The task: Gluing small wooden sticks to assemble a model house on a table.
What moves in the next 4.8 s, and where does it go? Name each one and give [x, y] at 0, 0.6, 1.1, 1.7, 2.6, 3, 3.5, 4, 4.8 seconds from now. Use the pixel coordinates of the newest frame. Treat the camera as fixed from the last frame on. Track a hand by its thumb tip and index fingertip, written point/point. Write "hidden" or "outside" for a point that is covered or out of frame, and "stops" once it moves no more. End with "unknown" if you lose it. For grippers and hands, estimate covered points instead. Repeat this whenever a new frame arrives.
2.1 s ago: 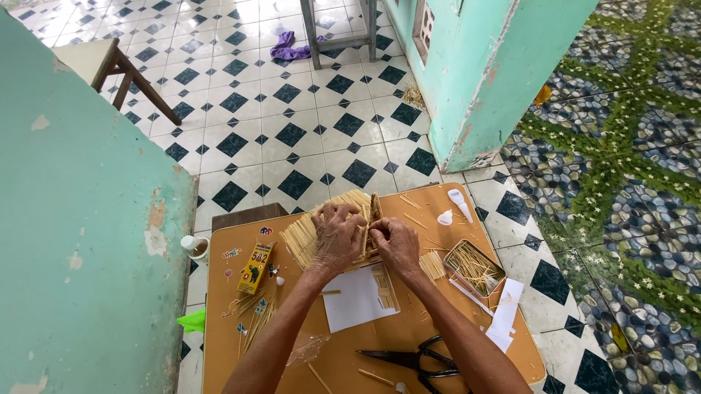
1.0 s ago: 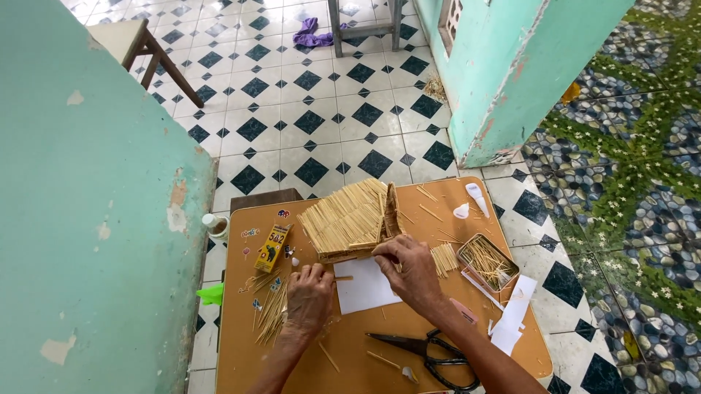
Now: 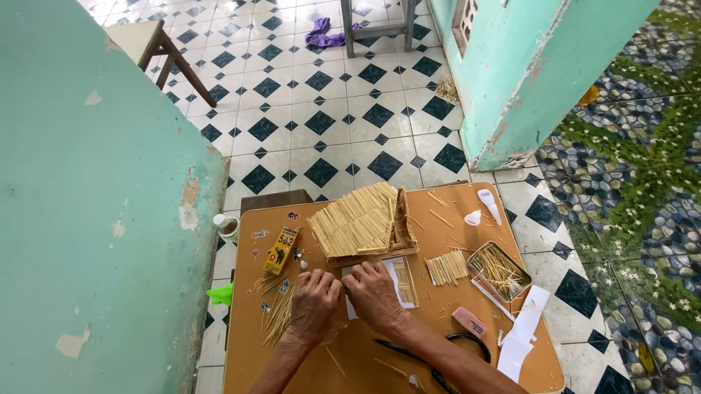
short flat wooden stick: [343, 285] hidden hidden [331, 254] [356, 253] stops
left hand: [337, 287]/[337, 287] [319, 279]/[317, 272] [320, 272]/[320, 263] [324, 265]/[323, 255] [341, 258]/[341, 249] [348, 252]/[345, 247] [347, 250]/[347, 250] [349, 250]/[348, 248] [346, 257]/[350, 246]
right hand: [349, 286]/[347, 282] [355, 256]/[359, 253] [347, 252]/[346, 244] [346, 251]/[345, 246] [368, 231]/[369, 225] [364, 250]/[364, 241] [364, 251]/[365, 248] [360, 248]/[365, 245] [368, 244]/[369, 237]

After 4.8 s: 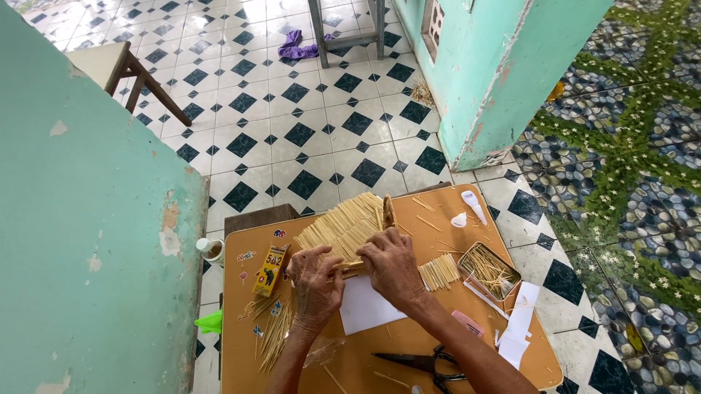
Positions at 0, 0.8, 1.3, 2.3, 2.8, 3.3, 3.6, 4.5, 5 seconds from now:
left hand: [337, 272]/[340, 261] [363, 311]/[352, 322] [449, 390]/[444, 389] [294, 345]/[288, 333] [267, 320]/[262, 309] [297, 332]/[296, 323] [337, 339]/[338, 333] [313, 349]/[316, 344] [179, 351]/[157, 340]
right hand: [359, 257]/[359, 250] [515, 314]/[513, 301] [508, 284]/[503, 274] [402, 311]/[398, 300] [389, 387]/[387, 383] [578, 356]/[578, 349] [517, 326]/[520, 315] [483, 286]/[496, 255] [482, 286]/[494, 256]

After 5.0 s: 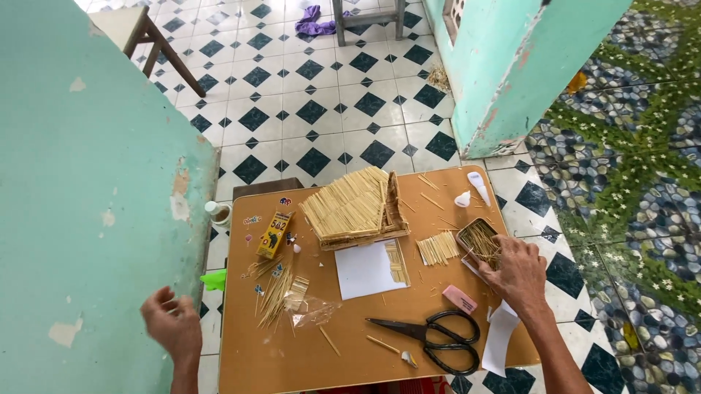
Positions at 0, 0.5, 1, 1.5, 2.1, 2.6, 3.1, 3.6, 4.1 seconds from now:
thin wooden stick: hidden hidden hidden hidden [278, 280] [264, 281] [406, 308] [431, 303] [438, 321]
left hand: [185, 301]/[166, 288] [219, 284]/[214, 280] [188, 295]/[191, 289] [239, 282]/[235, 274] [277, 286]/[273, 287] [258, 282]/[254, 283] [406, 315]/[408, 314] [427, 311]/[434, 315] [441, 329]/[447, 337]
right hand: [480, 265]/[495, 238] [478, 264]/[492, 236] [471, 261]/[489, 235] [478, 263]/[492, 236] [434, 283]/[436, 263] [439, 291]/[439, 273] [399, 316]/[398, 302] [427, 305]/[431, 313] [440, 322]/[440, 329]

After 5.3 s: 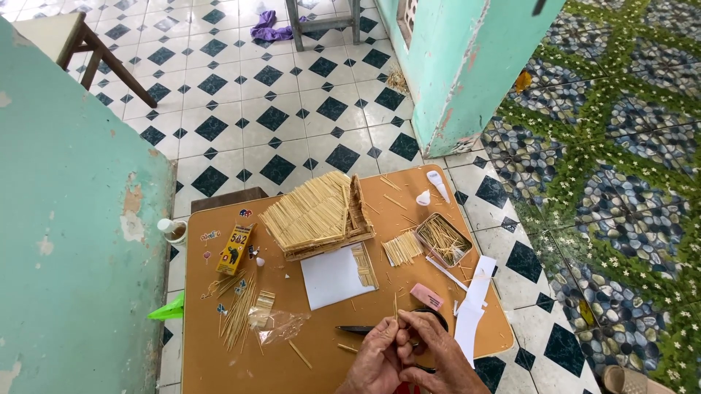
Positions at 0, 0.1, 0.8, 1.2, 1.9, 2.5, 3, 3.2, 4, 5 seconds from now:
thin wooden stick: [395, 308] [396, 307] [429, 322] [418, 308] [410, 303] [395, 260] [395, 258] [398, 262] [383, 264] [384, 245]
left hand: [398, 319]/[401, 324] [398, 318]/[404, 323] [426, 332]/[430, 338] [420, 326]/[423, 335] [404, 307]/[408, 307] [393, 269]/[397, 272] [388, 269]/[394, 273] [394, 273]/[398, 272] [382, 266]/[386, 273] [241, 286]/[237, 281]
right hand: [398, 370]/[399, 310] [401, 370]/[399, 310] [424, 329]/[422, 330] [416, 312]/[420, 323] [405, 298]/[404, 298] [393, 264]/[392, 258] [390, 264]/[391, 253] [392, 271]/[385, 266] [384, 259]/[390, 270] [372, 252]/[384, 267]

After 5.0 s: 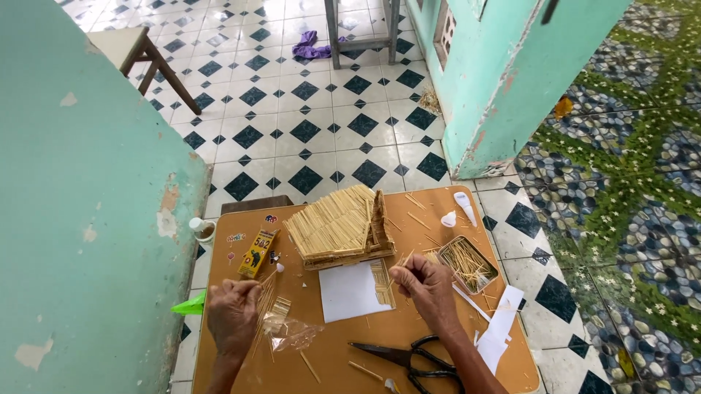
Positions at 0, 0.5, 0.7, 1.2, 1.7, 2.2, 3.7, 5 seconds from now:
thin wooden stick: [405, 263] [406, 260] [402, 263] [384, 266] [392, 273] [402, 275] [402, 277] [388, 284]
left hand: [260, 289]/[257, 284] [261, 295]/[260, 293] [256, 293]/[255, 288] [374, 285]/[380, 269] [396, 288]/[400, 278] [409, 285]/[411, 283] [410, 288]/[408, 281] [396, 289]/[396, 283]
right hand: [392, 269]/[403, 285] [394, 269]/[404, 282] [389, 272]/[397, 279] [375, 272]/[392, 273] [387, 279]/[398, 275] [399, 285]/[404, 282] [395, 281]/[402, 279] [386, 286]/[390, 284]

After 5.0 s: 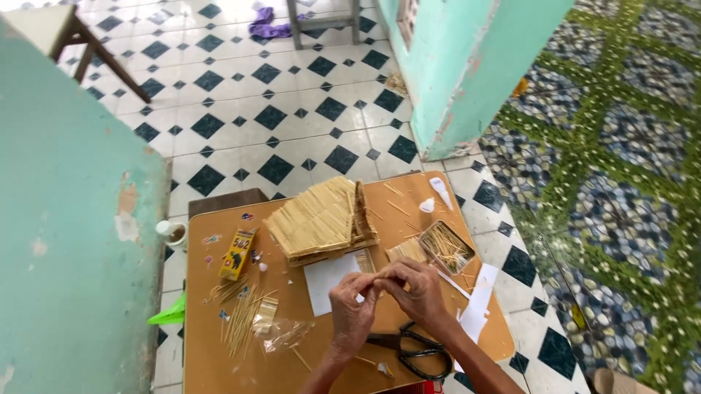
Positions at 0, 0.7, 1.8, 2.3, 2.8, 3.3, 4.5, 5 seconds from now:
thin wooden stick: [376, 278] [385, 298] [394, 294] [399, 296] [401, 297] [406, 301] [395, 298] [394, 301]
left hand: [384, 282]/[384, 276] [381, 302]/[384, 300] [397, 309]/[400, 300] [402, 312]/[402, 315] [396, 309]/[401, 291] [404, 317]/[409, 303] [400, 308]/[403, 308] [399, 309]/[403, 305]
right hand: [374, 280]/[378, 278] [383, 301]/[389, 296] [392, 300]/[392, 299] [401, 302]/[398, 301] [396, 306]/[396, 300] [400, 308]/[401, 308] [398, 300]/[395, 296] [397, 276]/[400, 284]

